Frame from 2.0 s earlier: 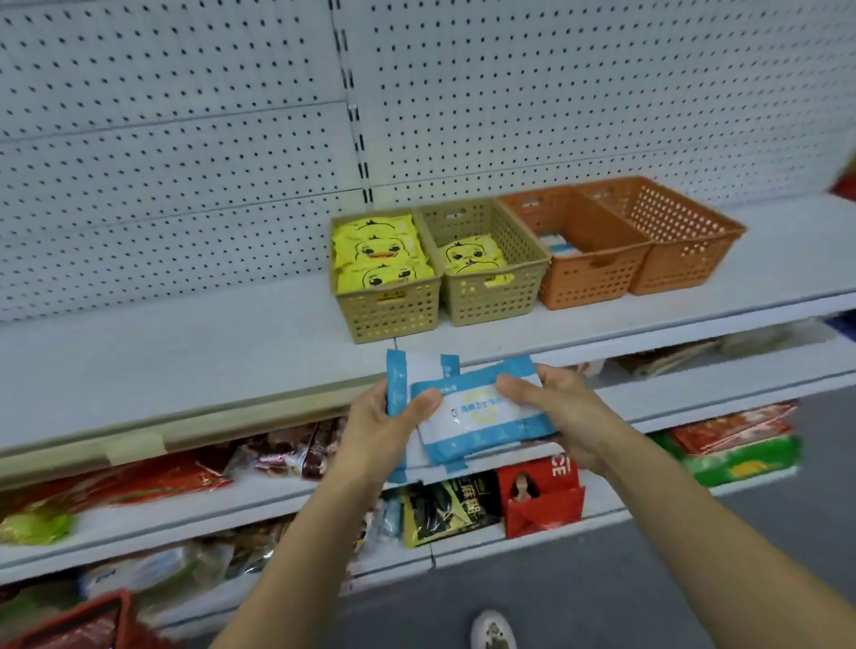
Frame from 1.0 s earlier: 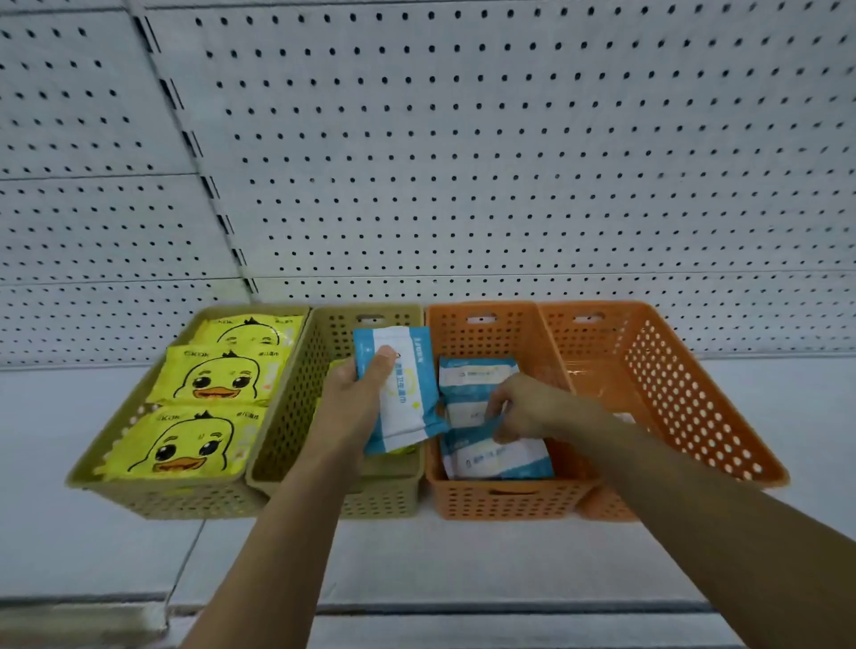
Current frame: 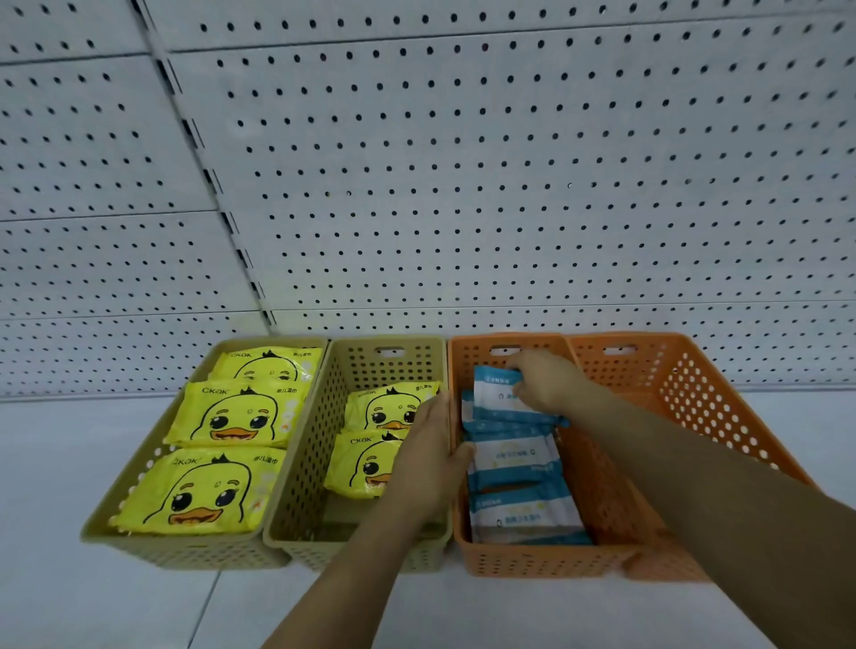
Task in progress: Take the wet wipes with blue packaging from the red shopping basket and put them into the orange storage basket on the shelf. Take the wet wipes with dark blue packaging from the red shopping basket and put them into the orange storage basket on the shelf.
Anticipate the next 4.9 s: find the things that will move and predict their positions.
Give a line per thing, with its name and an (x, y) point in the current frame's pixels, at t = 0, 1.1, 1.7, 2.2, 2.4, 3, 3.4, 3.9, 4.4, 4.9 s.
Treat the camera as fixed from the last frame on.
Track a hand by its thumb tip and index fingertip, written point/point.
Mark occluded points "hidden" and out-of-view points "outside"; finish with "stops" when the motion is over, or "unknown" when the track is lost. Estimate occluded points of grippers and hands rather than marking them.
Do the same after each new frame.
left hand: (473, 439)/(469, 385) (466, 490)/(458, 436) outside outside outside outside outside outside outside unknown
right hand: (515, 385)/(507, 379) (478, 505)/(481, 466) outside outside outside outside outside outside outside unknown

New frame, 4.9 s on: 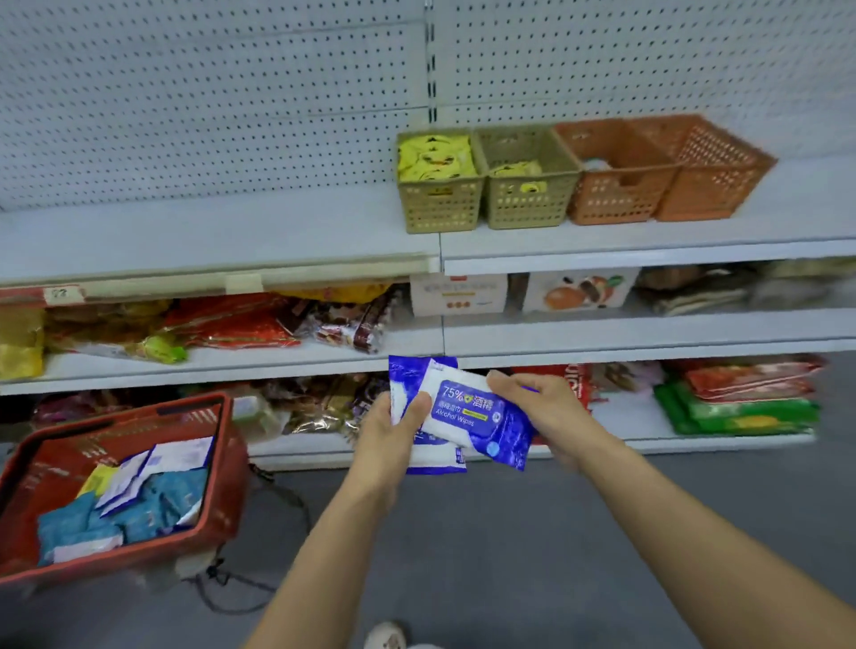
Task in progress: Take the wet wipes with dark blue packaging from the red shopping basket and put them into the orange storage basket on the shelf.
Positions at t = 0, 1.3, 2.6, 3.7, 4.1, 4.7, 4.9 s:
dark blue alcohol wipes pack: (475, 415) (691, 127) (665, 156) stops
dark blue alcohol wipes pack: (421, 415) (653, 129) (682, 158) (683, 170) stops
left hand: (427, 397)/(427, 400) (648, 128)/(638, 125) (683, 148)/(664, 122) (689, 166)/(672, 148) (669, 239)/(652, 216) (449, 426)/(441, 406) (352, 446)/(348, 428)
right hand: (485, 378)/(490, 405) (701, 130)/(702, 129) (678, 163)/(674, 161) (697, 165)/(691, 156) (699, 242)/(688, 228) (508, 401)/(503, 399) (408, 412)/(409, 411)

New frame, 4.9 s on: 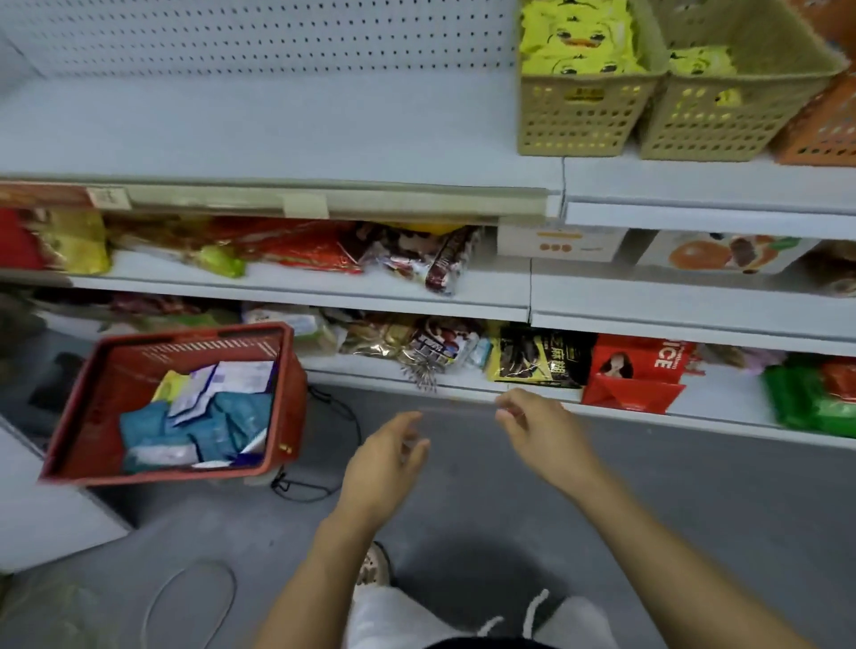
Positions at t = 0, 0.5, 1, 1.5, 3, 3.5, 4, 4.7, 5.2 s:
dark blue alcohol wipes pack: (243, 376) (243, 376) (243, 376) (235, 376) (745, 408) outside outside outside outside
dark blue alcohol wipes pack: (193, 388) (193, 388) (193, 388) (196, 380) (658, 427) outside outside outside outside
left hand: (426, 439)/(421, 411) (199, 425)/(203, 416) (183, 390)/(178, 386) (204, 385)/(197, 386) (667, 385)/(668, 378) outside outside outside outside
right hand: (498, 410)/(497, 405) (248, 396)/(246, 393) (229, 386)/(234, 377) (240, 382)/(234, 367) (757, 394)/(756, 390) outside outside outside outside

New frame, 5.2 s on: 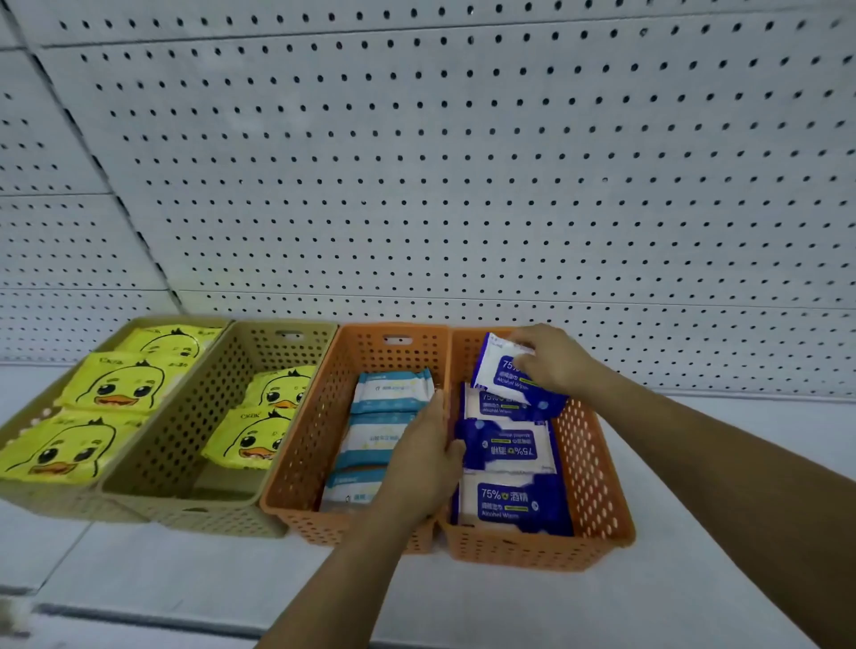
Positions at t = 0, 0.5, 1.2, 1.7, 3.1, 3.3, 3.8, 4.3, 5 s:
dark blue alcohol wipes pack: (519, 375) (501, 395) (507, 403) stops
left hand: (466, 436)/(457, 386) (455, 435)/(462, 383) (371, 600)/(368, 532) outside outside outside outside outside outside
right hand: (517, 355)/(508, 349) (482, 425)/(473, 390) (420, 572)/(434, 514) outside outside outside outside outside outside

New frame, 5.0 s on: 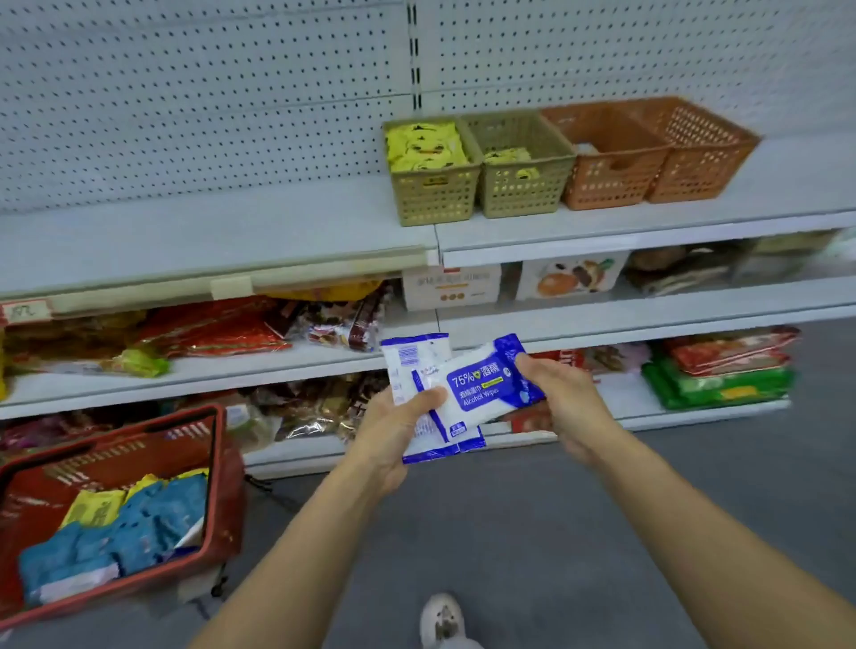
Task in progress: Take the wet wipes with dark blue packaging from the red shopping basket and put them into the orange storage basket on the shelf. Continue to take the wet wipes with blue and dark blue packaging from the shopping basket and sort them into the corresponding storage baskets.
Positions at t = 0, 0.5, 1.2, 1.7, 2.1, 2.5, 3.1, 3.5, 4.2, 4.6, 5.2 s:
dark blue alcohol wipes pack: (428, 397) (588, 224) (649, 108) (640, 113) (650, 99) (682, 86) (677, 165) (667, 173) hidden hidden hidden
dark blue alcohol wipes pack: (487, 381) (651, 209) (719, 86) (657, 155) (660, 153) stops
left hand: (445, 395)/(438, 381) (603, 218)/(598, 214) (646, 91)/(649, 91) (631, 94)/(627, 102) (640, 87)/(639, 92) (653, 85)/(649, 94) (682, 129)/(661, 105) (690, 141)/(655, 111) (665, 220)/(647, 197) (586, 351)/(562, 334) (337, 465)/(321, 445)
right hand: (518, 357)/(507, 372) (676, 201)/(658, 220) (723, 92)/(723, 92) (668, 152)/(670, 145) (666, 135)/(653, 77) (697, 73)/(694, 81) (678, 160)/(682, 153) (668, 169)/(672, 171) (696, 212)/(687, 202) (640, 356)/(634, 334) (395, 437)/(388, 420)

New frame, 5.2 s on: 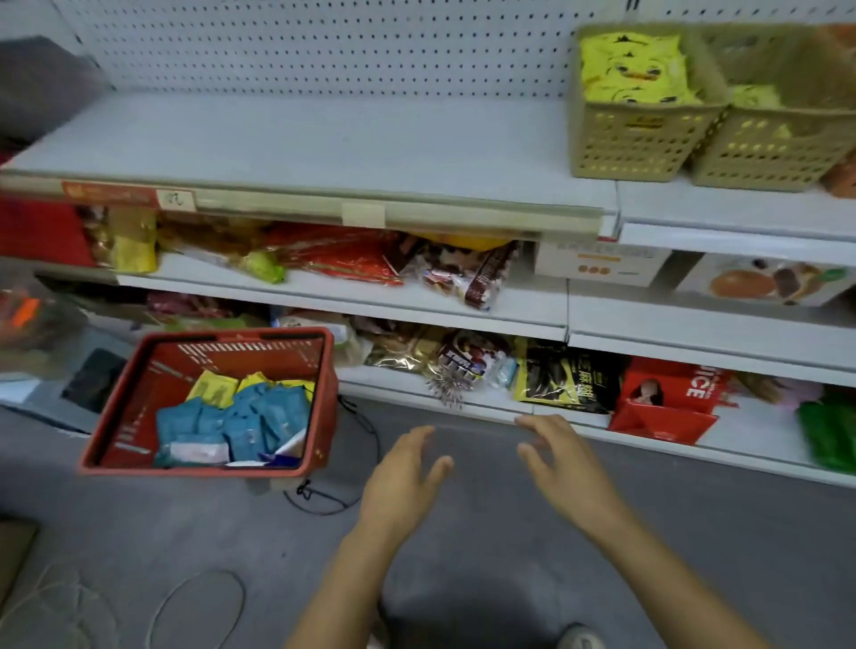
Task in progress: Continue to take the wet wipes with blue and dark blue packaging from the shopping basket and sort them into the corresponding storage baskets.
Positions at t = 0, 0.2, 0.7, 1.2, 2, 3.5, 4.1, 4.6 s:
dark blue alcohol wipes pack: (250, 464) (250, 464) (250, 464) (257, 461) (305, 394) outside outside outside
dark blue alcohol wipes pack: (289, 447) (289, 447) (289, 447) (280, 444) (349, 383) outside outside outside
left hand: (447, 452)/(430, 420) (294, 444)/(292, 424) (229, 439)/(230, 424) (254, 456)/(255, 459) (298, 396)/(309, 403) outside outside outside
right hand: (520, 444)/(513, 420) (373, 425)/(372, 405) (276, 423)/(269, 410) (297, 425)/(296, 432) (363, 386)/(348, 382) outside outside outside

